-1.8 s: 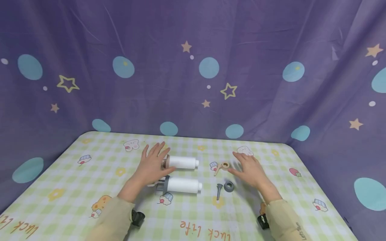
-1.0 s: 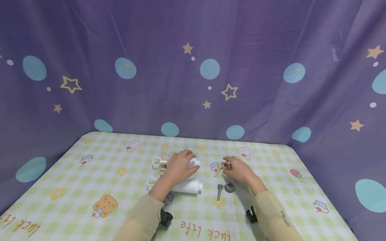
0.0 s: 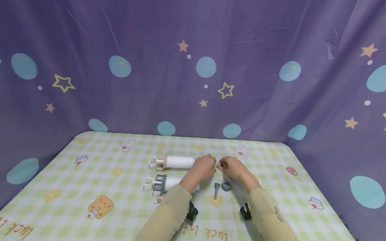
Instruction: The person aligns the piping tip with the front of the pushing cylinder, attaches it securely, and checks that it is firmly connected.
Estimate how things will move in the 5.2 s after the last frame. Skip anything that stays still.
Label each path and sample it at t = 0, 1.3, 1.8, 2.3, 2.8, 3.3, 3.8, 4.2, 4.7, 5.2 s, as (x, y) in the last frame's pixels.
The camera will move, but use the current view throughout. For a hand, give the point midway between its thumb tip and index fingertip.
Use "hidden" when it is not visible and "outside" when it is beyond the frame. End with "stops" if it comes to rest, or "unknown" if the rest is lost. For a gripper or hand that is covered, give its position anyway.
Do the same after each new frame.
beige coupler ring: (223, 165) (223, 166) (224, 166) (223, 165) (220, 163) (216, 160) (213, 158) stops
long beige piping tip: (217, 167) (217, 165) (217, 164) (213, 162) (209, 158) (208, 156) (208, 156) (208, 155) (210, 156) (213, 158)
left hand: (210, 167) (210, 162) (208, 164) (205, 159) (200, 155) (198, 152) (200, 153) (201, 153) (203, 154) (205, 157)
right hand: (216, 165) (215, 166) (216, 166) (216, 166) (214, 162) (210, 160) (206, 157) stops

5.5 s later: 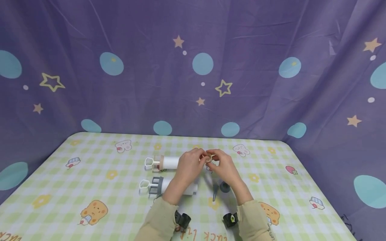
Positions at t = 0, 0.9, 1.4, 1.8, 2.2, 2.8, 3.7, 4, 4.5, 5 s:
white piping cylinder with beige collar: (172, 163) (172, 163) (173, 164) (173, 165) (174, 161) (177, 158) stops
left hand: (203, 158) (182, 161) (179, 165) (180, 164) (181, 160) (185, 158) (188, 158) stops

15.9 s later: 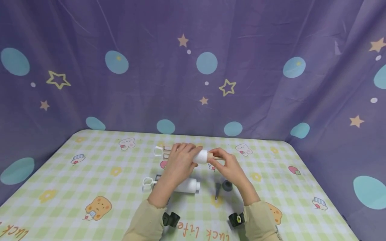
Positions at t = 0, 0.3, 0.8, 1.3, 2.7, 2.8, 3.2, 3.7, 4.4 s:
left hand: (195, 156) (197, 157) (197, 157) (195, 157) (194, 158) (194, 158) (197, 160) (207, 171) (216, 184)
right hand: (204, 156) (204, 157) (203, 157) (201, 156) (201, 158) (202, 158) (207, 158) (212, 168) (220, 183)

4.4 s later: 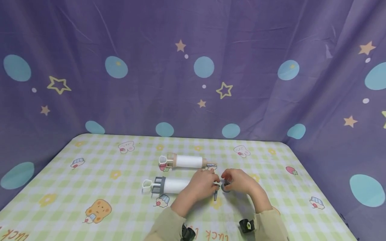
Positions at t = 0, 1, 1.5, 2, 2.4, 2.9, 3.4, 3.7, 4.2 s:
gray coupler ring: (226, 186) (225, 185) (223, 183) (221, 175) (216, 168) (215, 161) (213, 159) (211, 157) (208, 155)
long gray piping tip: (215, 193) (214, 194) (212, 192) (207, 178) (204, 170) (201, 161) (199, 156) (200, 154) (203, 152)
left hand: (215, 185) (212, 189) (208, 185) (202, 173) (199, 167) (195, 158) (191, 154) (191, 151) (195, 151)
right hand: (219, 184) (219, 187) (219, 183) (216, 176) (211, 169) (209, 160) (208, 158) (206, 157) (203, 155)

